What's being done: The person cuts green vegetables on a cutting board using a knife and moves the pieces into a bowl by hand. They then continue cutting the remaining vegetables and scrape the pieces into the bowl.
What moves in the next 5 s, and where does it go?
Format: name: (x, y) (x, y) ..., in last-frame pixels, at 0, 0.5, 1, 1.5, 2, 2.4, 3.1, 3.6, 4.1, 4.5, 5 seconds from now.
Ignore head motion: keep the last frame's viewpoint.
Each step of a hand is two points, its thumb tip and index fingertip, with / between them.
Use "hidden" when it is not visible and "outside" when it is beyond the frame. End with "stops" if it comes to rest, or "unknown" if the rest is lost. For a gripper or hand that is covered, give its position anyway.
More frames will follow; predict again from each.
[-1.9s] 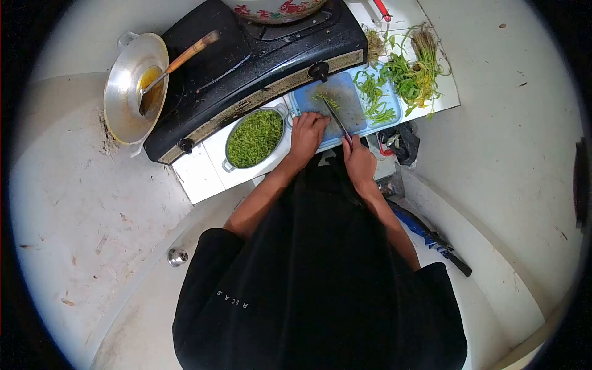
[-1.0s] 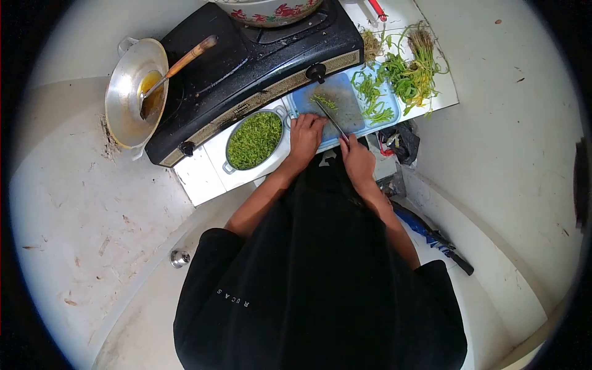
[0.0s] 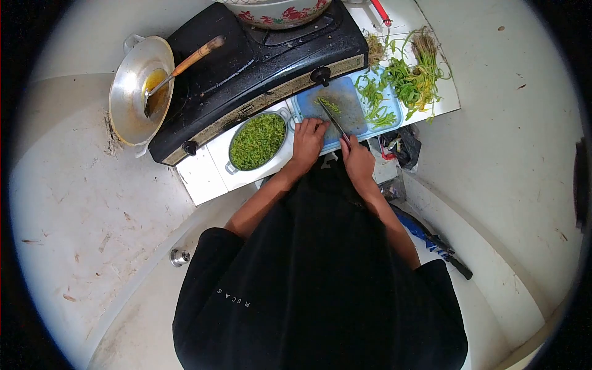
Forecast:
right hand: (342, 141)/(351, 145) (346, 153)/(354, 156) (342, 142)/(351, 145) (342, 149)/(350, 150) (342, 149)/(351, 152) (337, 142)/(346, 143) (339, 146)/(348, 148) (338, 148)/(346, 149) (336, 143)/(345, 146) (340, 145)/(348, 148) (335, 140)/(344, 142)

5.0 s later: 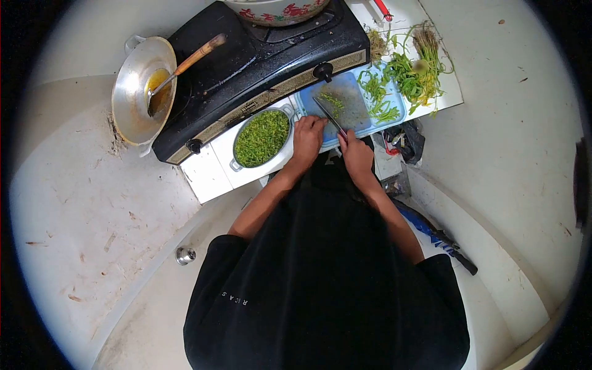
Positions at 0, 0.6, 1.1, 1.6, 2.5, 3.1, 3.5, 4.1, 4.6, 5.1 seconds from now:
kitchen knife with dark red handle: (334, 121) (338, 129) (333, 121) (341, 131) (339, 132) (335, 123) (339, 132) (339, 132) (338, 126) (338, 133)
right hand: (339, 135)/(348, 137) (342, 144)/(351, 146) (339, 136)/(349, 138) (345, 145)/(354, 146) (344, 149)/(353, 148) (340, 138)/(350, 139) (343, 146)/(351, 145) (343, 147)/(352, 147) (343, 141)/(353, 142) (343, 149)/(353, 146)

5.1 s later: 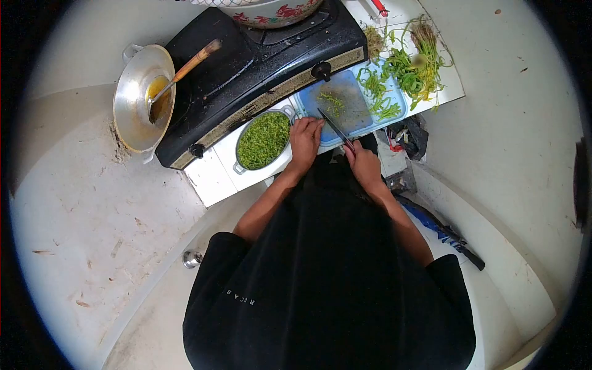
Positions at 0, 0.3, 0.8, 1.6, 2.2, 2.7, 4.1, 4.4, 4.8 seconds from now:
kitchen knife with dark red handle: (339, 132) (340, 133) (339, 130) (340, 135) (339, 124) (348, 137) (404, 127) (423, 125) (413, 124)
left hand: (320, 127)/(322, 122) (320, 127)/(321, 121) (320, 127)/(321, 122) (321, 127)/(322, 122) (319, 126)/(322, 118) (312, 119)/(311, 115) (374, 105)/(372, 99) (380, 116)/(381, 110) (381, 107)/(380, 103)
right hand: (345, 148)/(355, 145) (346, 147)/(356, 147) (346, 145)/(356, 146) (345, 149)/(355, 150) (345, 139)/(353, 140) (359, 148)/(365, 148) (400, 145)/(400, 149) (419, 143)/(416, 146) (412, 141)/(411, 147)

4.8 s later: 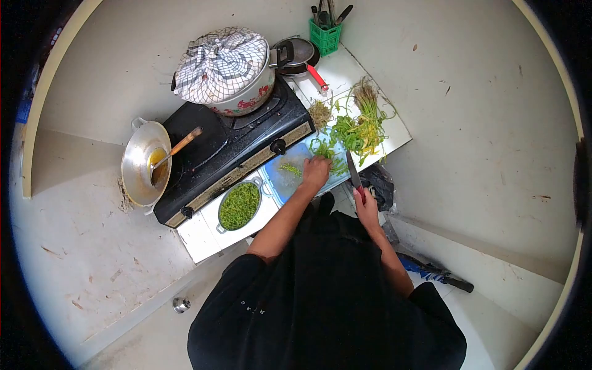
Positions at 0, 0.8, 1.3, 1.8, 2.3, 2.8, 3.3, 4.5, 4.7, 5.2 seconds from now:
kitchen knife with dark red handle: (355, 177) (362, 173) (363, 175) (363, 172) (358, 174) (365, 175) (366, 175) (363, 177) (354, 179) (327, 184)
small bunch of green vegetable stems: (337, 166) (340, 163) (341, 162) (343, 165) (332, 163) (337, 163) (345, 166) (339, 164) (316, 172) (299, 180)
left hand: (330, 169)/(330, 166) (339, 172)/(340, 167) (343, 170)/(341, 166) (343, 165)/(341, 164) (330, 163)/(330, 159) (336, 166)/(334, 164) (345, 168)/(343, 168) (336, 169)/(334, 168) (316, 175)/(314, 174) (299, 182)/(299, 182)
right hand: (355, 191)/(358, 196) (362, 187)/(366, 193) (363, 188)/(366, 193) (363, 188)/(366, 193) (357, 188)/(360, 191) (364, 189)/(366, 195) (365, 190)/(367, 196) (362, 190)/(364, 195) (357, 192)/(359, 195) (333, 195)/(341, 195)

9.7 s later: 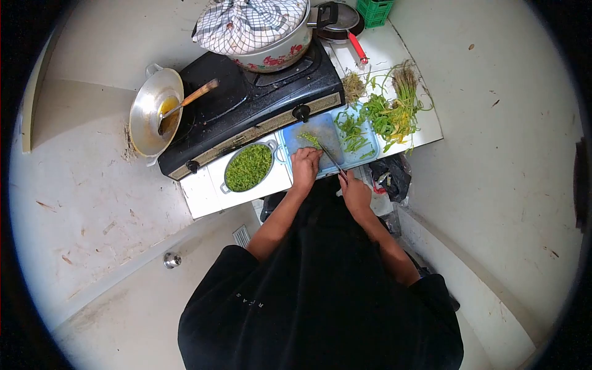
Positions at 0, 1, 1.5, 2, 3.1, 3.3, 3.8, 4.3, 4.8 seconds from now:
right hand: (341, 177)/(349, 178) (337, 177)/(345, 176) (334, 170)/(343, 172) (335, 176)/(343, 176) (332, 170)/(340, 170) (335, 173)/(343, 172) (334, 176)/(342, 176) (330, 168)/(340, 169) (333, 173)/(342, 172)

